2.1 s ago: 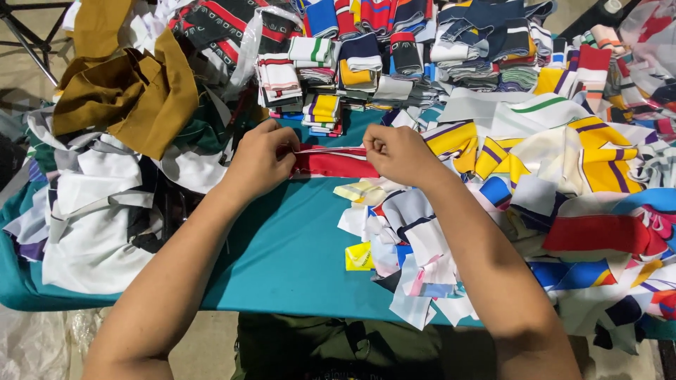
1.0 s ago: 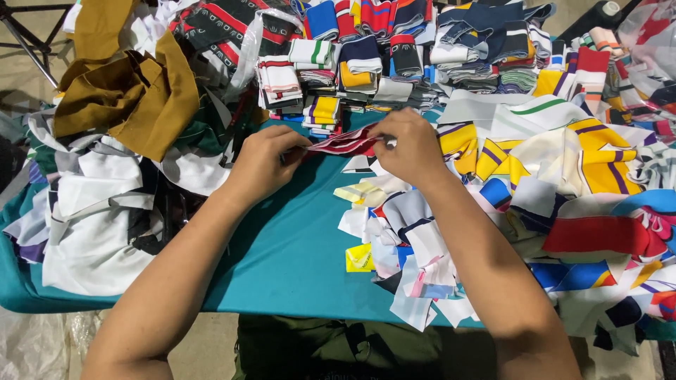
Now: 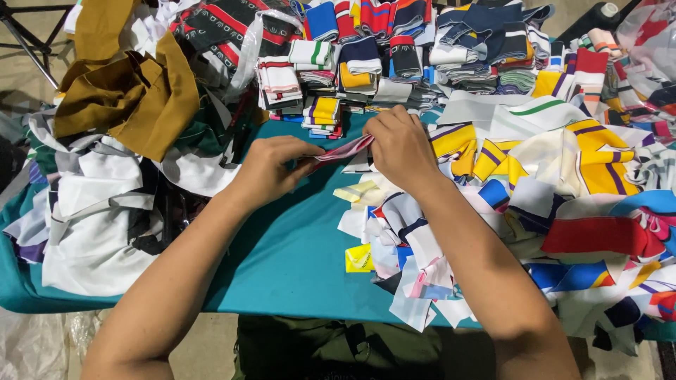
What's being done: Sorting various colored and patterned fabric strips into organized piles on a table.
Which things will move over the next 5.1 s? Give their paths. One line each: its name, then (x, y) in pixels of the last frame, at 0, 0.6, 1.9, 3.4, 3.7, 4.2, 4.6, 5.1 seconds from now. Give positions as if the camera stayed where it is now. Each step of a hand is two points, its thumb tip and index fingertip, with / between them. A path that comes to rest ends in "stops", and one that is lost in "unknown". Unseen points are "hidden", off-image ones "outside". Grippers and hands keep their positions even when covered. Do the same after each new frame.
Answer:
left hand: (313, 157)/(324, 154) (306, 164)/(312, 157) (331, 157)/(333, 154) (329, 153)/(332, 153) (329, 152)/(331, 151) (332, 153)/(335, 152) (338, 159)/(331, 150) (338, 164)/(344, 161)
right hand: (374, 137)/(365, 134) (377, 139)/(368, 136) (342, 158)/(337, 158) (348, 155)/(343, 163) (352, 150)/(346, 148) (346, 160)/(338, 154) (345, 160)/(332, 154) (348, 163)/(339, 159)

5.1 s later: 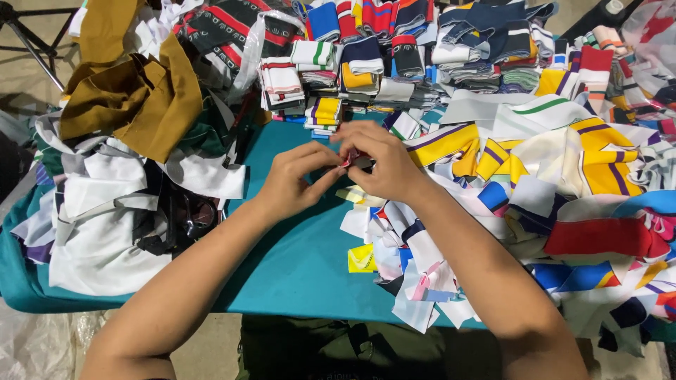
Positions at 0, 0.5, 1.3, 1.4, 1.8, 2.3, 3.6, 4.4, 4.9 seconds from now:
red fabric strip with white stripes: (349, 157) (341, 155) (344, 152) (346, 152) (363, 161) (370, 152) (348, 164) (348, 160) (350, 157)
left hand: (340, 163)/(345, 161) (320, 146)/(332, 142) (319, 154)/(322, 152) (319, 158)/(322, 156) (348, 184)/(359, 166) (356, 182)/(374, 170) (339, 164)/(343, 163) stops
right hand: (350, 163)/(341, 158) (357, 157)/(349, 152) (370, 143)/(365, 141) (370, 141)/(367, 140) (382, 126)/(380, 124) (376, 121)/(389, 107) (365, 148)/(360, 147) (367, 151)/(364, 154) (369, 149)/(363, 155)

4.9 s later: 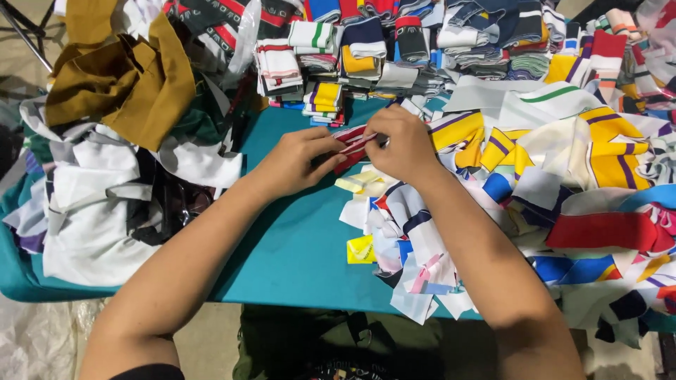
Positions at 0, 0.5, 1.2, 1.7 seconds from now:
left hand: (342, 155)/(346, 152) (336, 149)/(346, 138) (338, 148)/(343, 140) (337, 159)/(348, 136)
right hand: (371, 137)/(365, 143) (375, 134)/(368, 144) (364, 146)/(356, 138) (359, 145)/(354, 135)

